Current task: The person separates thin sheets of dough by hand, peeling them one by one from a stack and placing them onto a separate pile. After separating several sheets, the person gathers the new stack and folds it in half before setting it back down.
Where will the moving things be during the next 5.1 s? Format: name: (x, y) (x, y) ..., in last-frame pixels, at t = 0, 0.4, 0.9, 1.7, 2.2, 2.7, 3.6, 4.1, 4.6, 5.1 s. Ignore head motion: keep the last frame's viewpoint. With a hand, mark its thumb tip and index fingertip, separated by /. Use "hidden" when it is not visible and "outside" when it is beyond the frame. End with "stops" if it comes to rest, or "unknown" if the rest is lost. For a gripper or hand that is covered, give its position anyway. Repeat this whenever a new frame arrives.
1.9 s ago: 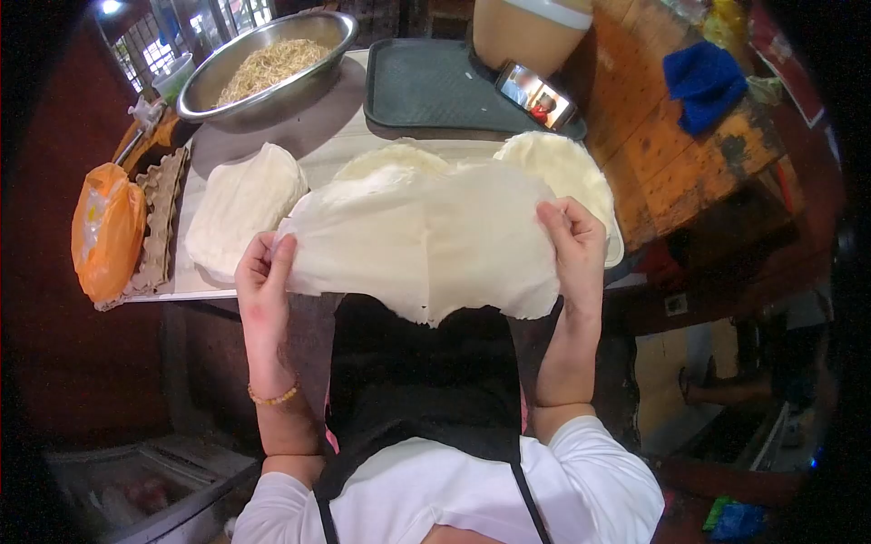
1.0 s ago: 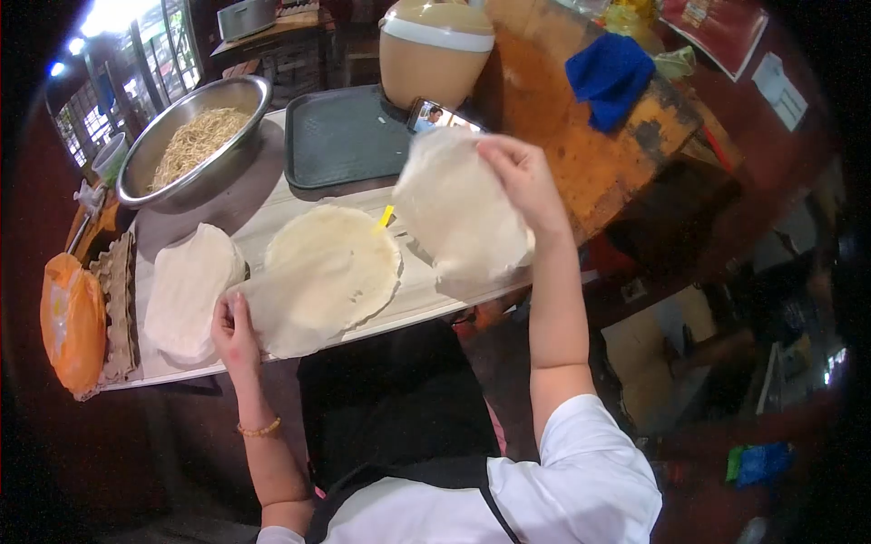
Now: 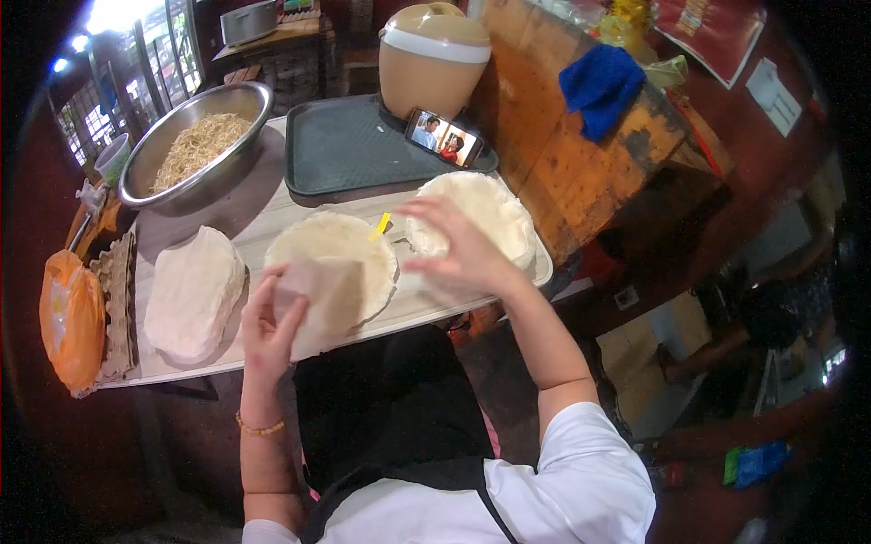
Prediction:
thin dough sheet: (316, 302) (368, 323) (423, 214) (466, 225) (460, 230) stops
round dough sheet stack with yellow tab: (333, 256) (333, 256) (333, 256) (333, 256) (333, 256) (333, 256) (333, 256) (307, 282) (319, 321) (325, 316)
left hand: (298, 297)/(279, 268) (314, 282)/(307, 255) (282, 272)/(290, 270) (274, 284)/(281, 281) (273, 341)/(284, 336) (332, 366)/(340, 364) (336, 372)/(344, 371) (335, 373)/(343, 372) (334, 368)/(345, 360) (344, 372)/(350, 357)
right hand: (407, 263)/(402, 204) (391, 311)/(363, 266) (452, 166)/(444, 141) (507, 198)/(512, 179) (331, 332)/(333, 315) (323, 334)/(328, 322) (329, 327)/(331, 321) (320, 326)/(311, 314) (385, 360)/(378, 347) (366, 369)/(362, 359)

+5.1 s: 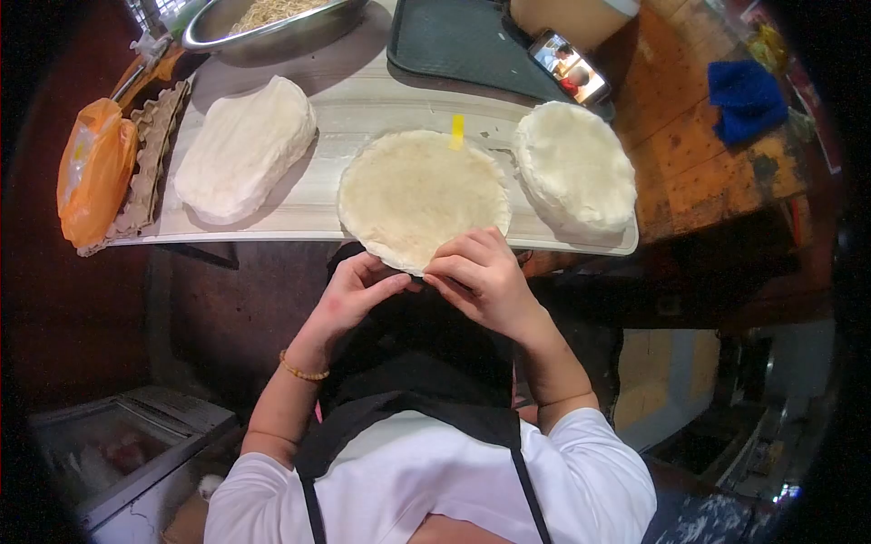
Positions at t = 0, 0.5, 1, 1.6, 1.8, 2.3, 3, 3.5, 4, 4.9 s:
round dough sheet stack with yellow tab: (425, 199) (422, 195) (423, 197) (423, 197) (393, 236) (412, 196) (445, 198) stops
left hand: (403, 275)/(413, 259) (403, 268)/(419, 253) (413, 266)/(420, 259) (356, 216)/(381, 214) (302, 191)/(342, 188) (342, 219)/(361, 213) (405, 282)/(425, 266) (403, 290)/(424, 274) (387, 244)/(408, 247) (397, 267)/(406, 262)
right hand: (433, 278)/(435, 266) (434, 257)/(443, 251) (433, 254)/(438, 250) (457, 258)/(432, 222) (447, 285)/(415, 265) (491, 205)/(481, 170) (423, 283)/(424, 258) (407, 270)/(414, 259) (418, 251)/(421, 250) (413, 267)/(420, 260)

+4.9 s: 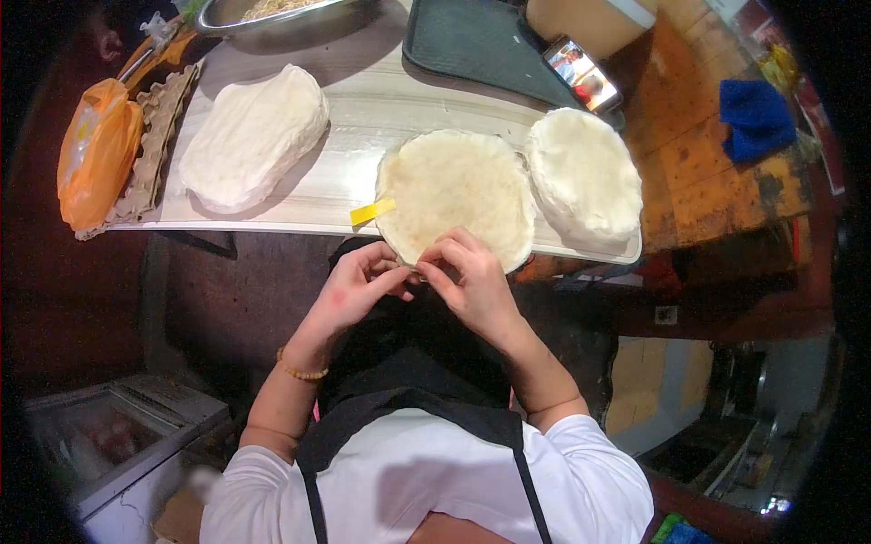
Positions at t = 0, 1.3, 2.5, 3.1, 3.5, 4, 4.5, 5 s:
left hand: (407, 265)/(415, 261) (410, 257)/(421, 255) (406, 251)/(403, 256) (406, 244)/(404, 246) (396, 238)/(391, 237) (393, 237)/(394, 230) (394, 217)/(392, 215) (390, 224)/(393, 214)
right hand: (423, 265)/(431, 259) (433, 262)/(438, 256) (410, 246)/(420, 237) (424, 230)/(433, 228) (410, 237)/(415, 226) (426, 223)/(431, 220) (413, 217)/(422, 213) (439, 206)/(446, 203)

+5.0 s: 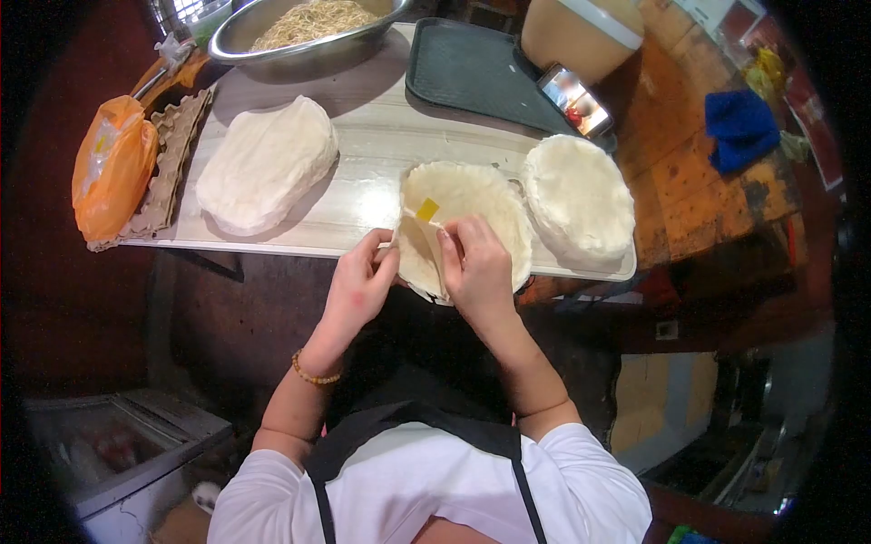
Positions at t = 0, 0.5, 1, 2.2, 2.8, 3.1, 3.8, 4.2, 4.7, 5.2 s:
round dough sheet stack with yellow tab: (464, 222) (465, 196) (458, 163) (456, 219) (465, 224) (492, 213) (501, 172) (489, 180) (535, 192) (455, 184)
thin bunch of dough sheets: hidden hidden hidden (399, 225) (389, 236) (377, 225) (335, 172) (323, 176) (288, 167) (288, 167)
left hand: (396, 248)/(399, 240) (408, 211)/(404, 181) (420, 205)/(445, 150) (362, 229)/(384, 194) (348, 176)/(344, 186) (303, 158)/(305, 168) (269, 126)/(266, 131) (252, 134)/(247, 141) (231, 129)/(200, 123) (398, 220)/(408, 212)
right hand: (441, 232)/(448, 229) (415, 237)/(433, 200) (458, 193)/(467, 166) (481, 193)/(487, 179) (494, 176)/(495, 171) (549, 170)/(548, 190) (578, 162)/(577, 194) (566, 168)/(568, 199) (570, 156)/(569, 168) (530, 161)/(523, 169)

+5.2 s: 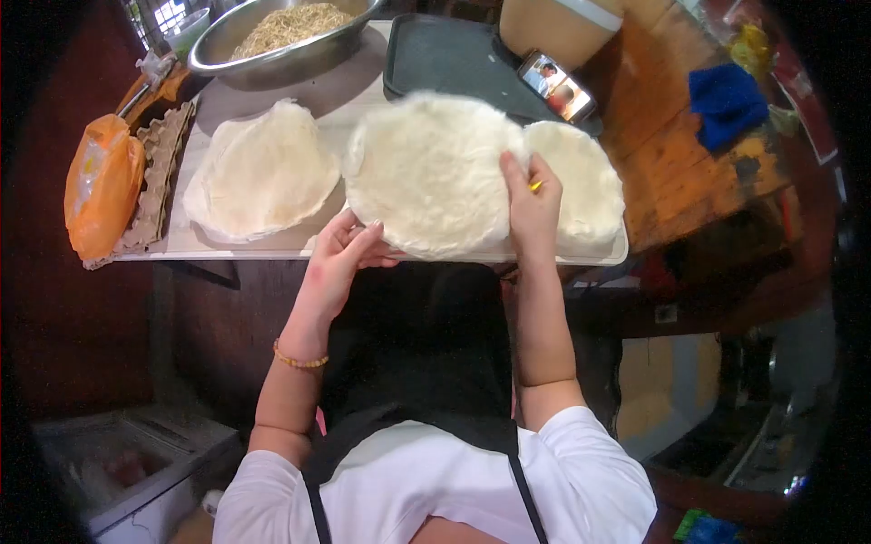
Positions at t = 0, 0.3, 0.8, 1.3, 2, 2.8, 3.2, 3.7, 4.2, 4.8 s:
round dough sheet stack with yellow tab: (433, 177) (431, 207) (432, 209) (429, 207) (420, 205) (419, 206) (422, 199) (436, 192) (433, 196) (421, 208)
left hand: (377, 217)/(387, 208) (377, 250)/(389, 248) (424, 278)/(430, 273) (439, 277)/(442, 274) (417, 269)/(417, 271) (397, 258)/(382, 238) (394, 247)/(369, 216) (398, 239)/(378, 198) (373, 220)/(364, 187) (363, 204)/(353, 159)
right hand: (508, 148)/(502, 157) (502, 225)/(507, 206) (477, 269)/(479, 251) (454, 275)/(453, 263) (433, 263)/(436, 252) (414, 263)/(420, 252) (399, 257)/(400, 237) (417, 236)/(425, 212) (434, 199)/(434, 188) (436, 192)/(436, 186)

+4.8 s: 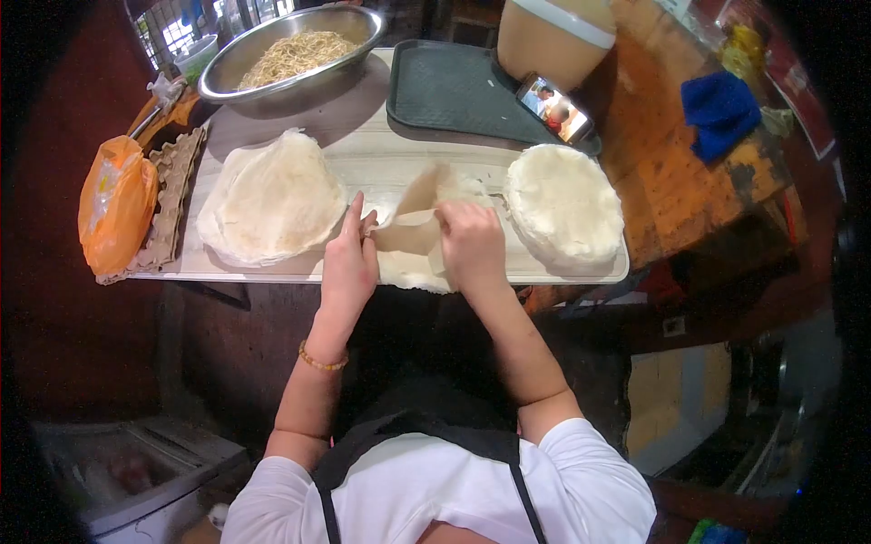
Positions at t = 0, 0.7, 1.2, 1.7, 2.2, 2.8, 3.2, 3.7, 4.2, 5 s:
round dough sheet stack with yellow tab: (425, 234) (418, 257) (426, 263) (409, 261) (407, 264) (412, 259) (411, 234) (408, 232) (392, 233) (421, 231)
thin dough sheet: hidden hidden hidden (441, 247) (453, 255) (477, 235) (523, 217) (532, 228) (547, 227) (565, 214)
left hand: (370, 231)/(359, 188) (371, 237)/(371, 193) (374, 245)/(378, 212) (358, 227)/(359, 202) (370, 218)/(362, 216) (363, 210)/(353, 210) (351, 205)/(340, 206) (346, 203)/(339, 206) (329, 205)/(326, 209) (365, 196)/(355, 193)
right hand: (438, 219)/(438, 213) (436, 217)/(433, 206) (406, 233)/(405, 226) (450, 218)/(445, 202) (433, 203)/(438, 198) (494, 184)/(496, 185) (559, 179)/(558, 187) (579, 187)/(578, 197) (606, 189)/(604, 195) (603, 188)/(609, 177)

